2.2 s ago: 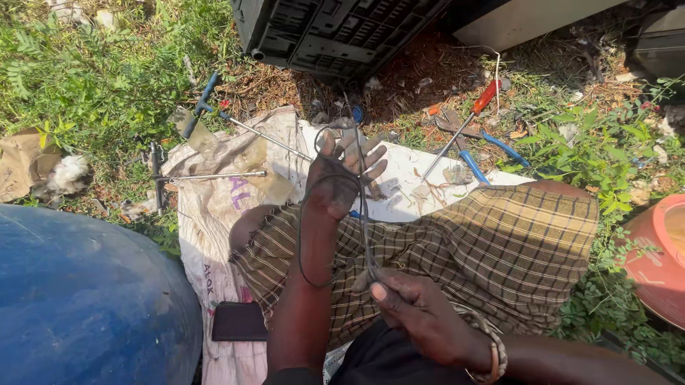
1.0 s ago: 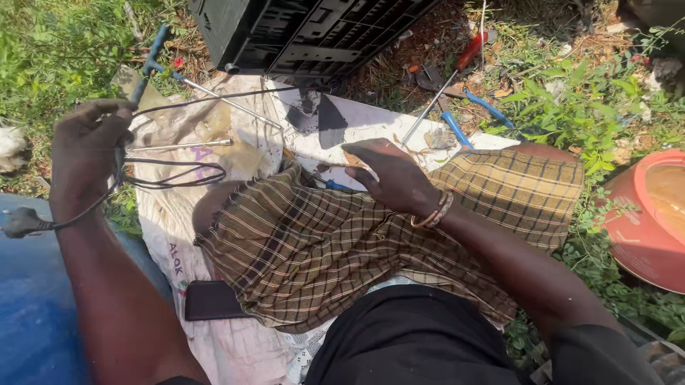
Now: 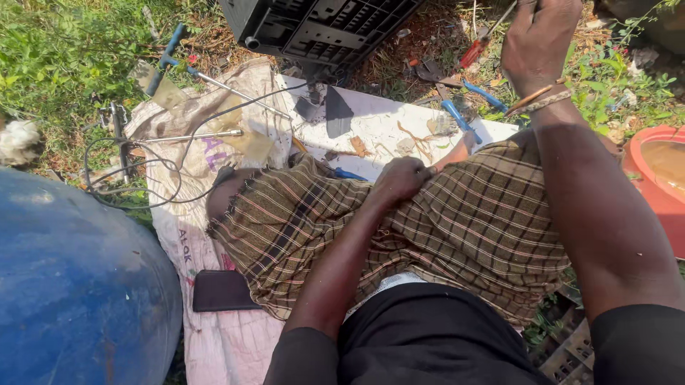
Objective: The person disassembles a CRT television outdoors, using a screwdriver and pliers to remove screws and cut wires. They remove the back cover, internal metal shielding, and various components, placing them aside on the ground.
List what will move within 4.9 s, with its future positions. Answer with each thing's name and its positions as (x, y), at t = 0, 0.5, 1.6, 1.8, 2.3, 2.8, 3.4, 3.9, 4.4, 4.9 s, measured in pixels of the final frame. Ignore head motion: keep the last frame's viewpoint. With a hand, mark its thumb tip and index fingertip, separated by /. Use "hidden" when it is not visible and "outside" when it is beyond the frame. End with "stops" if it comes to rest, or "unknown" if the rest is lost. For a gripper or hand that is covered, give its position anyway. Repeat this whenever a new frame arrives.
red-handled screwdriver: (479, 41) (501, 37) (490, 75) (504, 21) (494, 86) (541, 68) (563, 31) (468, 110) stops
black plastic shard: (337, 111) (333, 110) (269, 149) outside hidden hidden hidden hidden hidden hidden
CRT television body: (316, 27) (316, 27) (316, 27) (316, 27) (316, 27) (316, 27) (316, 27) (316, 27) outside outside
left hand: (432, 166)/(426, 166) (354, 133)/(348, 124) (277, 144)/(267, 141) (410, 78)/(396, 69) (456, 68)/(496, 26) (417, 82)/(436, 63) (215, 41)/(202, 34) outside outside outside

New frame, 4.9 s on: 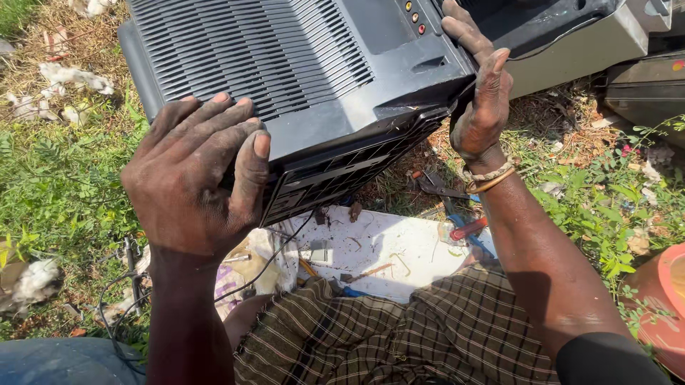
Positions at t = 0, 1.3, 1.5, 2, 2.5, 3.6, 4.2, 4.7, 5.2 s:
CRT television body: (289, 91) (160, 164) (150, 164) (144, 164) (164, 152) (189, 149) (190, 174) stops
television front frame: (449, 102) (290, 158) (305, 174) (324, 149) (360, 137) (441, 151) (437, 146) (403, 143) (411, 142)
left hand: (279, 125)/(262, 118) (255, 183)/(186, 117) (271, 175)/(216, 103) (241, 178)/(205, 133) (254, 144)/(217, 109) (318, 105)/(311, 54) (427, 128)/(412, 108) (297, 96)/(292, 113) unknown
right hand: (502, 59)/(447, 27) (270, 142)/(267, 110) (273, 162)/(278, 127) (334, 119)/(337, 102) (372, 74)/(377, 66) (510, 107)/(494, 93) (464, 106)/(454, 85) (449, 76)/(460, 91) (448, 87)/(446, 72)

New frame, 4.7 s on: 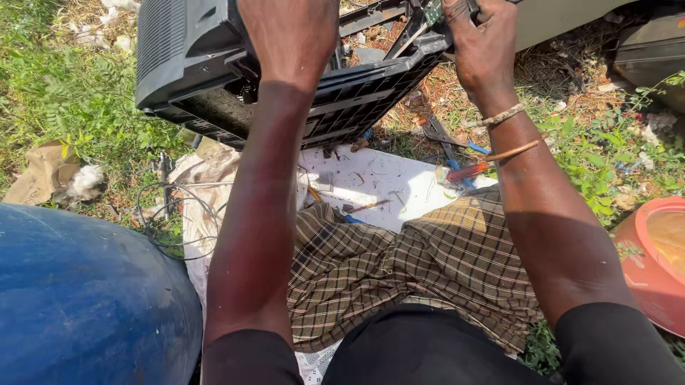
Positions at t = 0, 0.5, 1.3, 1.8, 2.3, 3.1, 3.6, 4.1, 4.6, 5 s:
CRT television body: (225, 64) (225, 64) (225, 64) (255, 44) (265, 68) (279, 101) stops
television front frame: (407, 75) (411, 63) (405, 63) (457, 89) (443, 151) (423, 144) (407, 162) (393, 155) (397, 123) (404, 150)
blue-handled metal snips: (449, 144) (449, 144) (449, 144) (449, 144) hidden hidden hidden (475, 150) (453, 141) (489, 148)
thin grey wires: (409, 43) (409, 43) (409, 43) (409, 43) (409, 43) (424, 162) (412, 179) (410, 116) (400, 104) (403, 150)
right hand: (448, 3)/(460, 24) (441, 0)/outside outside outside (544, 89)/(535, 81) (487, 114)/(515, 86) (456, 104)/(500, 70) (486, 146)/(488, 144) (462, 165)/(480, 149) (506, 158)/(510, 146)

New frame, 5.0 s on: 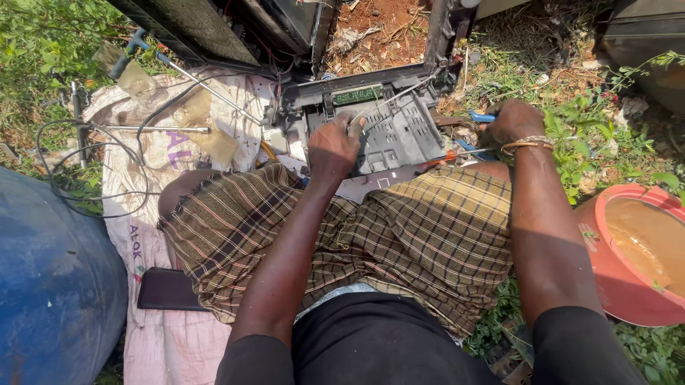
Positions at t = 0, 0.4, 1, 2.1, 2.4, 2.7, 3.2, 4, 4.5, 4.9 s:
red-handled screwdriver: (455, 155) (469, 155) (447, 158) stops
television front frame: (375, 112) (360, 128) stops
blue-handled metal snips: (466, 121) (541, 114) (538, 79) (464, 128) (463, 128) (459, 126) (431, 123) (410, 131) (381, 115) (332, 104)
thin grey wires: (372, 109) (370, 144) (381, 152) (387, 154) (388, 169) (388, 171) (377, 158) (280, 137) (281, 84) (285, 84)
left hand: (361, 120)/(350, 119) (364, 150)/(359, 147) (379, 159)/(377, 155) (385, 167)/(383, 162) (386, 179)/(383, 173) (385, 182)/(384, 177) (373, 155)/(367, 171) (291, 122)/(289, 143) (288, 92)/(286, 93) (290, 89)/(285, 93)
right hand: (480, 133)/(486, 121) (582, 119)/(585, 107) (559, 103)/(536, 44) (458, 143)/(472, 129) (456, 146)/(469, 127) (453, 142)/(467, 139) (434, 142)/(445, 129) (420, 159)/(427, 117) (412, 138)/(394, 94) (370, 124)/(341, 84)

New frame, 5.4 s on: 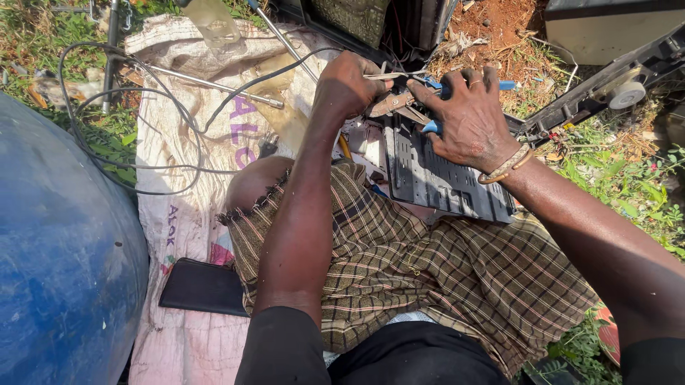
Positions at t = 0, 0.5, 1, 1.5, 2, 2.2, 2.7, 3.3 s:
television front frame: (449, 160) (449, 160) (449, 160) (449, 160) (457, 139) (457, 139) (452, 142) (462, 137)
blue-handled metal snips: (409, 106) (425, 122) (567, 178) (564, 190) stops
thin grey wires: (383, 76) (369, 64) (350, 54) (351, 54) (240, 209) hidden hidden hidden
left hand: (389, 87)/(373, 82) (375, 67)/(365, 64) (348, 59)/(340, 60) (334, 75)/(328, 73) (258, 224)/(239, 212) (305, 197)/(302, 190) outside (407, 158)/(391, 133)
right hand: (425, 133)/(415, 84) (453, 151)/(434, 105) (562, 205)/(575, 159) (427, 208)/(425, 184) (440, 193)/(439, 168) (430, 194)/(431, 169) (427, 188)/(430, 165) (445, 190)/(452, 170)

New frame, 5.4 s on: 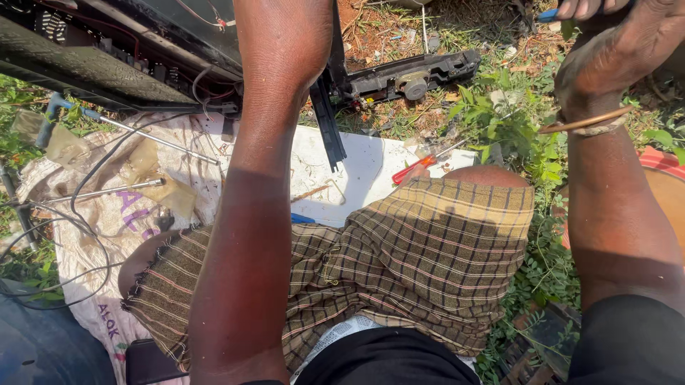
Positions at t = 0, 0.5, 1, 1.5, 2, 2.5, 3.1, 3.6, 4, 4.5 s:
television front frame: (342, 91) (345, 94) (347, 97) (275, 172) (310, 194) (285, 178) stops
blue-handled metal snips: (557, 13) (555, 17) outside outside outside outside (413, 108) (422, 105) (438, 116) (437, 142)
blue handle grip: hidden (603, 7) (576, 6) (435, 51) outside (531, 82) (620, 133) (572, 182) (548, 175) (516, 170)
right hand: outside/(592, 14) (592, 18)/(562, 35) (543, 33)/(552, 54) (412, 60)/(435, 68) (322, 8)/(324, 8) (504, 85)/(489, 80) (599, 167)/(599, 113) (581, 208)/(558, 154) (552, 197)/(546, 151) (521, 182)/(516, 144)

